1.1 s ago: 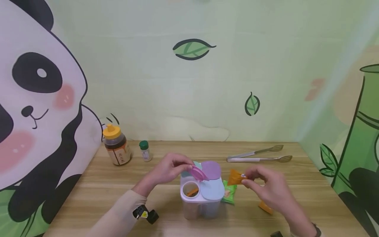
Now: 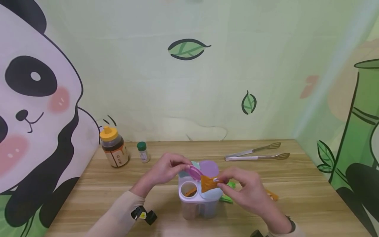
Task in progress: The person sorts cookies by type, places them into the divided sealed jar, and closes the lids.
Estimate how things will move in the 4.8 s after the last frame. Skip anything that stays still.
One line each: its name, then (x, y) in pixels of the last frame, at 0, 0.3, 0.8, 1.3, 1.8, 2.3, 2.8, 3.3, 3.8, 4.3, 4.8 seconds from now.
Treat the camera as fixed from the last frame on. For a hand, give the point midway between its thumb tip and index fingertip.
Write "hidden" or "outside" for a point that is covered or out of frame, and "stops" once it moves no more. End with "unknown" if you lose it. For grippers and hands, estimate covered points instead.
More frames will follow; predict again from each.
orange cookie packet: (208, 184) (204, 184) (198, 185) (193, 188) (190, 190) (187, 192) (186, 190) (185, 189) (185, 190) (185, 190) (188, 191)
right hand: (214, 179) (210, 179) (203, 181) (199, 184) (196, 185) (190, 187) (189, 188) (188, 187) (187, 188) (187, 188) (191, 188)

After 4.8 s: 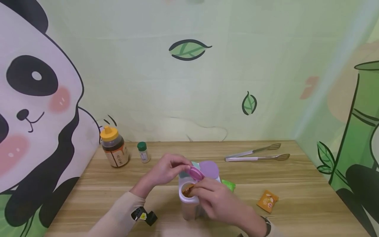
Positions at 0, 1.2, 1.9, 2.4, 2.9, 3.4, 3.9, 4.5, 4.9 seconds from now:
right hand: (192, 188) (222, 178) (232, 179) (238, 181) (243, 183) (247, 185) (250, 188) (256, 192) (257, 193)

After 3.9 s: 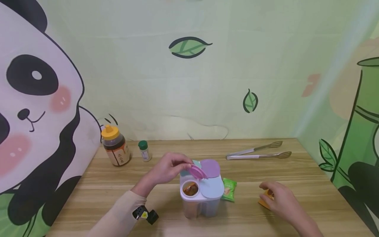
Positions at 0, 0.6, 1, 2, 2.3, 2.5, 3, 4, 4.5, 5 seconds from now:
orange cookie packet: (266, 199) (268, 199) (268, 199) (266, 200) (266, 201) (266, 201) (266, 201) (267, 201) (259, 195) (254, 188)
right hand: (252, 186) (257, 190) (259, 191) (258, 192) (258, 193) (258, 193) (258, 194) (264, 194) (255, 187) (251, 183)

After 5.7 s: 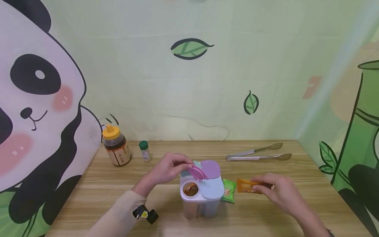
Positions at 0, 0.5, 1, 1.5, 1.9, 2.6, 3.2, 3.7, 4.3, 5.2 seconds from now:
orange cookie packet: (247, 186) (239, 183) (229, 182) (217, 181) (210, 183) (198, 186) (191, 189) (188, 190) (187, 189) hidden
right hand: (244, 180) (238, 177) (231, 176) (219, 177) (212, 180) (201, 181) (194, 184) (192, 186) (188, 186) (188, 188)

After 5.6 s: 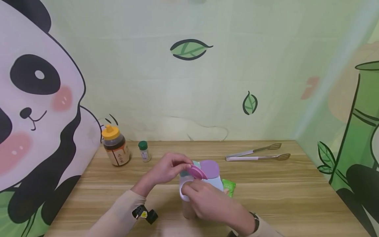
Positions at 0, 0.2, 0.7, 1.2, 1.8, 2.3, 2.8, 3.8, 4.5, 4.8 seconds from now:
pink flip lid of the divided jar: (197, 172) (197, 172) (196, 172) (195, 175) (191, 183) (190, 187) stops
left hand: (191, 164) (191, 163) (192, 164) (189, 167) (184, 178) (182, 184) (181, 186) (187, 189) (190, 183) (195, 176)
right hand: (185, 188) (186, 188) (193, 188) (203, 183) (214, 173) (222, 167) (223, 171) (222, 177) (221, 179) (220, 180)

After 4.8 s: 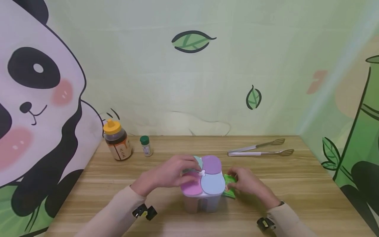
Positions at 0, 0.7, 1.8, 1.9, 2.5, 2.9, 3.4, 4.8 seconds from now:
left hand: (197, 172) (207, 164) (211, 159) (211, 159) (211, 158) (211, 158) (211, 158) (205, 155)

